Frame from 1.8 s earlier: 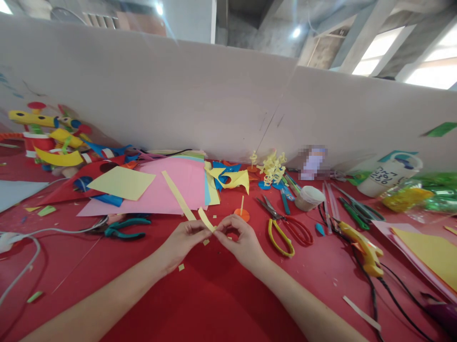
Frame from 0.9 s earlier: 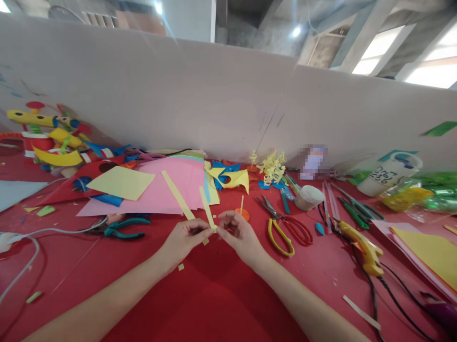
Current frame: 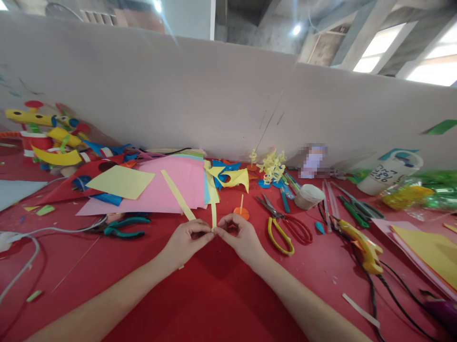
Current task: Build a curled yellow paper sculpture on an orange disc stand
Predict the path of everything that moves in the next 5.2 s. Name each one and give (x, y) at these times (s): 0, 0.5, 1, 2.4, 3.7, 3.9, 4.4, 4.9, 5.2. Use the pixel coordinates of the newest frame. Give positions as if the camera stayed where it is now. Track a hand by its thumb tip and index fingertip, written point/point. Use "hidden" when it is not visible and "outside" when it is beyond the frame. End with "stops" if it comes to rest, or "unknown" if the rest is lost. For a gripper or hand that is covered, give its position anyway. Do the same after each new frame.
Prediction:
small folded yellow paper strip: (214, 216) (212, 221) (216, 226) (215, 221) (217, 218) (215, 217) (214, 227) (211, 244) (208, 242)
left hand: (215, 234)/(213, 244) (213, 235)/(213, 241) (213, 231)/(212, 231) (212, 230)/(214, 237) (212, 233)/(213, 239) (211, 230)/(211, 238) (212, 232)/(213, 238) stops
right hand: (217, 229)/(221, 227) (217, 231)/(212, 231) (216, 229)/(216, 233) (216, 232)/(218, 228) (216, 231)/(218, 233) (218, 229)/(220, 227) (217, 231)/(213, 232) (216, 229)/(216, 232) (216, 230)/(214, 222)

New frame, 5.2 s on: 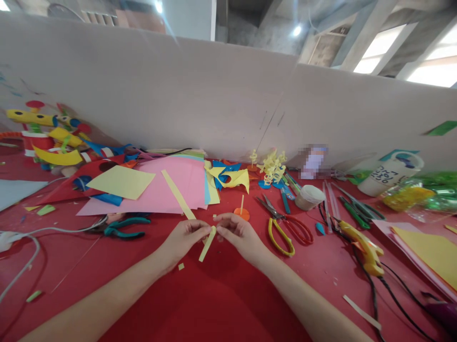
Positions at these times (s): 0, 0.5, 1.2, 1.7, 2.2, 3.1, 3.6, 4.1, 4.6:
small folded yellow paper strip: (208, 242) (208, 228) (213, 223) (215, 223) (216, 225) (218, 225) (218, 227) (215, 224) (214, 227)
right hand: (217, 231)/(214, 222) (215, 234)/(215, 233) (215, 231)/(218, 229) (215, 230)/(219, 232) (215, 231)/(220, 235) (217, 229)/(220, 232) (215, 231)/(221, 237) (220, 231)/(215, 230) (218, 232)/(213, 232)

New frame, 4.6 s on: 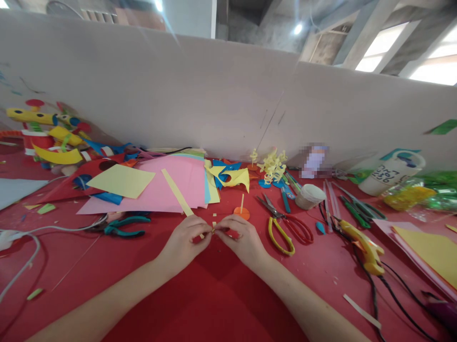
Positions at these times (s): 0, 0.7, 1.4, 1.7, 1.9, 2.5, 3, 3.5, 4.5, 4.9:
small folded yellow paper strip: (214, 226) (214, 237) (212, 237) (212, 238) (210, 238) (213, 226) stops
left hand: (211, 232)/(214, 236) (215, 230)/(215, 237) (214, 231)/(214, 240) (214, 232)/(214, 241) (214, 231)/(212, 242) (212, 228)/(212, 232) (213, 229)/(212, 229) (212, 227)/(214, 227) (214, 228)/(218, 229) (215, 229)/(217, 235)
right hand: (218, 231)/(213, 231) (218, 231)/(220, 227) (215, 232)/(217, 235) (214, 233)/(217, 238) (214, 232)/(214, 235) (214, 234)/(214, 233) (214, 233)/(215, 233) (216, 229)/(220, 224) stops

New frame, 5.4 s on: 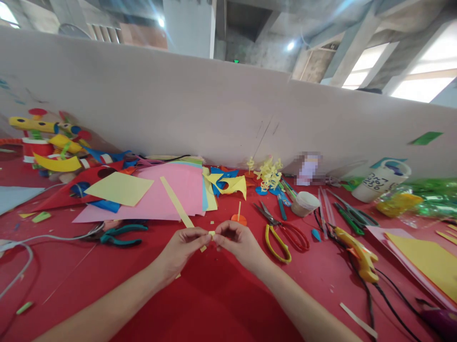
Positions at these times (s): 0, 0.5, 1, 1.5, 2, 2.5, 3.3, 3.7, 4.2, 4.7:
left hand: (213, 236)/(215, 240) (212, 236)/(213, 237) (211, 235)/(213, 239) (214, 239)/(212, 247) (212, 234)/(214, 242) (215, 238)/(214, 246) (213, 239)/(210, 250) (211, 236)/(213, 243) (213, 241)/(211, 249) (213, 239)/(214, 246)

